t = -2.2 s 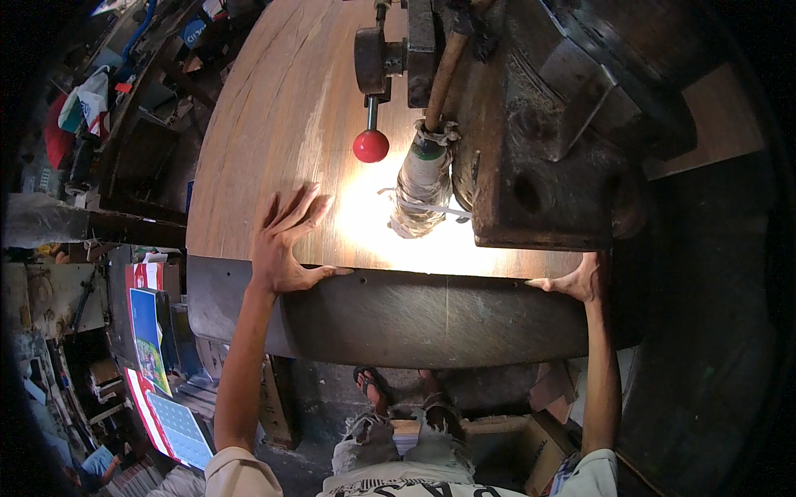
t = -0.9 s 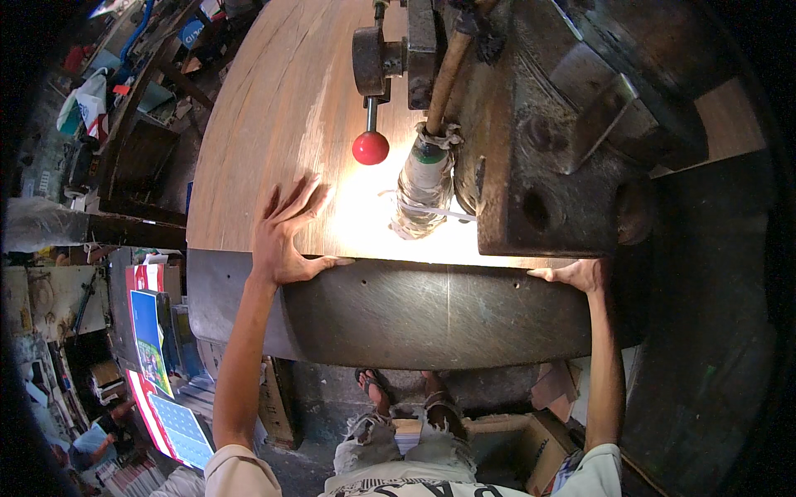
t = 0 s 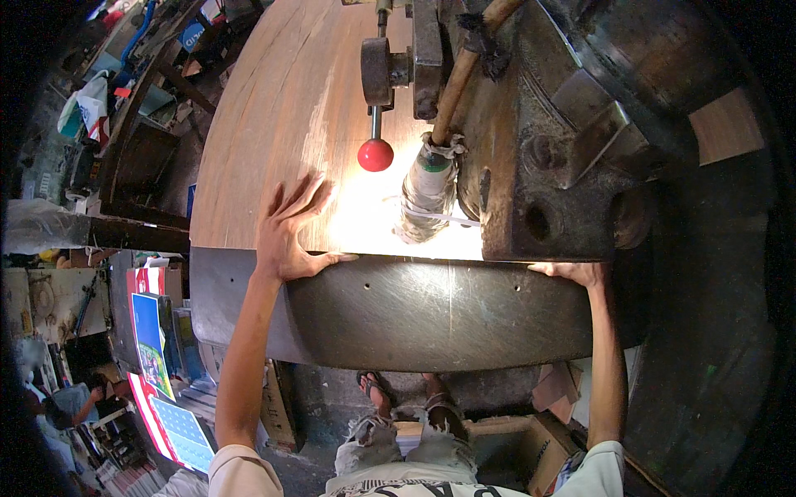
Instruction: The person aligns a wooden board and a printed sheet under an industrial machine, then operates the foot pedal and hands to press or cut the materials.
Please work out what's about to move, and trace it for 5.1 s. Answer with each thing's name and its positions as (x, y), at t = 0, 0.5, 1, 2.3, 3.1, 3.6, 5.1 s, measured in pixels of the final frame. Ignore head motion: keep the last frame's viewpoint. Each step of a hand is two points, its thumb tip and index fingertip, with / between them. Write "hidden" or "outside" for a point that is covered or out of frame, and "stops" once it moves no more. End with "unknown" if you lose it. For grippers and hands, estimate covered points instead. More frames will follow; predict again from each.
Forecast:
large plywood panel: (307, 124) (308, 121) (310, 121) (310, 116) (311, 108) (259, 107) (188, 201)
small board with white printed sheet: hidden hidden hidden hidden hidden (525, 209) (558, 227)
right hand: (535, 274)/(568, 201) (539, 268)/(572, 199) (540, 264)/(572, 202) (539, 245)/(570, 184) (532, 239)/(560, 176) (531, 232)/(557, 191) (295, 378)/(303, 338)

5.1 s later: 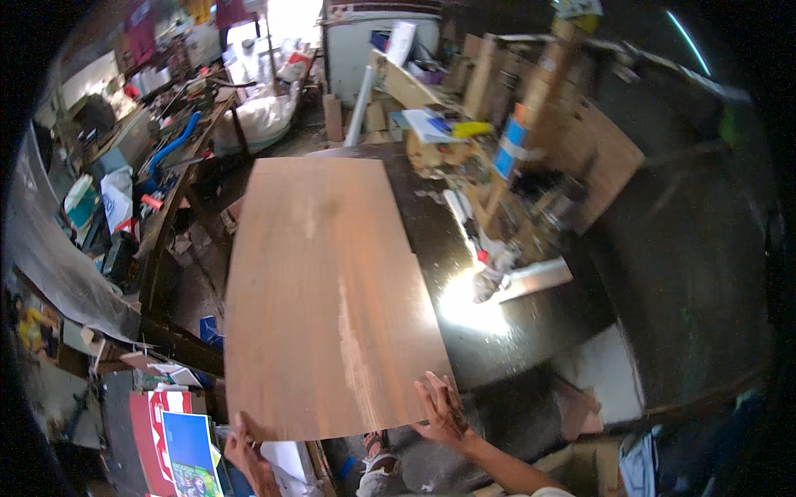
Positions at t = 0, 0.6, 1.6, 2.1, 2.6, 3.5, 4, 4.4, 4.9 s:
large plywood panel: (326, 286) hidden (648, 404) (628, 374) (636, 372) stops
small board with white printed sheet: (537, 273) (537, 273) (537, 273) (537, 273) (534, 234) (571, 329) (565, 346) (548, 357) (542, 357)
left hand: (241, 421)/(244, 423) outside (634, 352)/(640, 336) (599, 354)/(603, 341) (519, 258)/(512, 239) (535, 393)/(521, 390) (503, 414)/(505, 430) (502, 425)/(504, 438) (506, 425)/(511, 437)

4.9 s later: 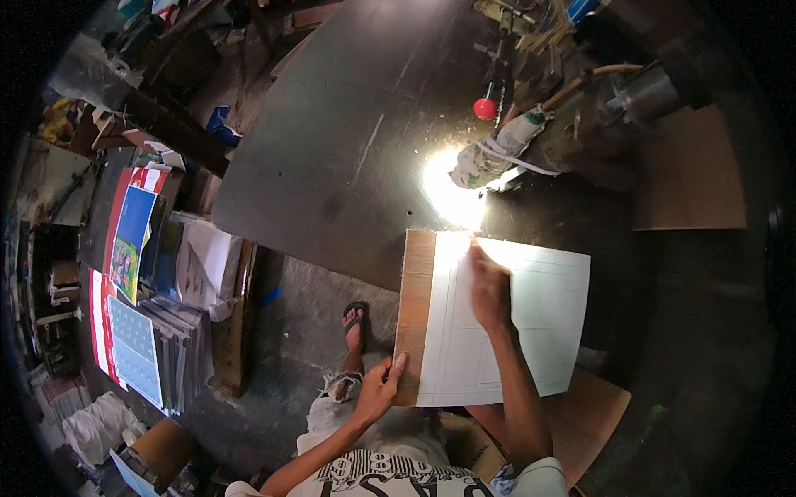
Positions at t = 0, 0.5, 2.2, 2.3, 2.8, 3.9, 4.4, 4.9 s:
small board with white printed sheet: (493, 319) (494, 326) (519, 298) (521, 296) stops
left hand: (402, 360)/(400, 377) (391, 356)/(384, 379) (450, 247)/(452, 200) (451, 245)/(452, 198) (452, 242)/(438, 200) (453, 222)/(449, 199) stops
right hand: (458, 259)/(467, 238) (439, 279)/(462, 240) (482, 381)/(511, 332) (482, 379)/(512, 330) (486, 378)/(512, 328) (467, 375)/(508, 323) (461, 379)/(498, 328) (468, 377)/(499, 326)

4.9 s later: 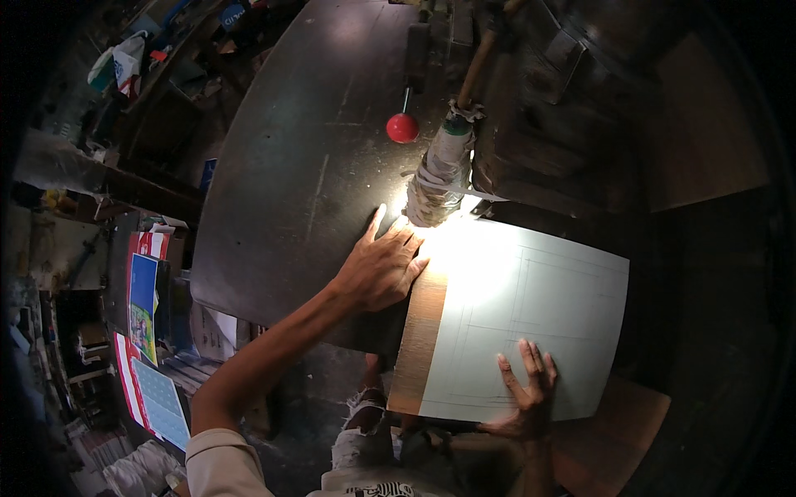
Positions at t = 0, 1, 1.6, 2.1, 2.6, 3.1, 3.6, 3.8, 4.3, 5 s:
left hand: (421, 259)/(417, 232) (423, 255)/(418, 231) (422, 255)/(419, 235) (422, 260)/(403, 255) (423, 259)/(403, 253) (422, 260)/(408, 251) (420, 259)/(404, 259) (418, 260)/(404, 258) (397, 407)/(394, 337) (390, 400)/(400, 339)

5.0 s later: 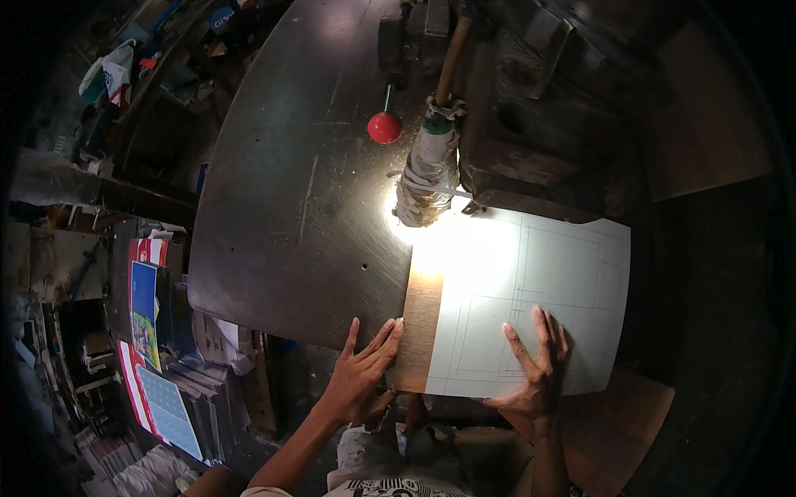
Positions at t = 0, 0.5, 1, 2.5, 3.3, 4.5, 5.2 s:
left hand: (393, 390)/(400, 326) (397, 387)/(399, 323) (393, 384)/(399, 321) (412, 389)/(391, 318) (411, 388)/(393, 318) (407, 384)/(387, 310) (408, 375)/(390, 303)

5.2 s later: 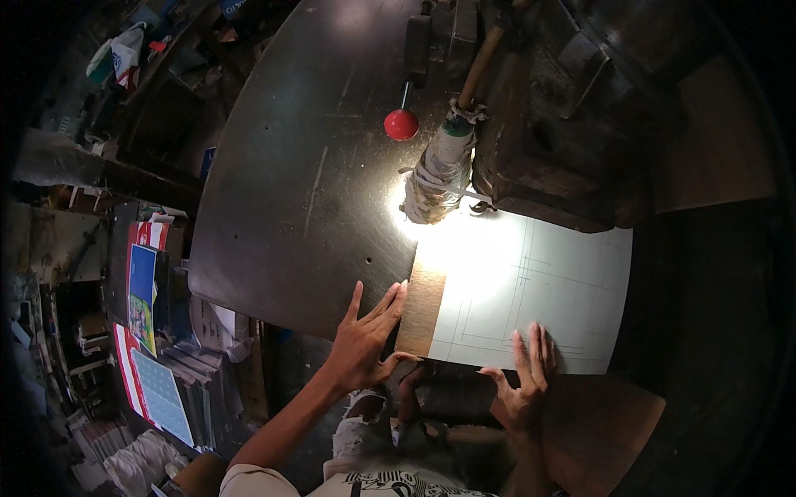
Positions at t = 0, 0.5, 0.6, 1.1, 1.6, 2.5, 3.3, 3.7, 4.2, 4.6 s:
small board with white printed sheet: (519, 276) (520, 266) (520, 263) (519, 261) (519, 259) (519, 262) (521, 260) (521, 262) (524, 260) (527, 255)
right hand: (481, 371)/(516, 335) (486, 357)/(518, 321) (487, 355)/(518, 319) (492, 347)/(520, 311) unknown

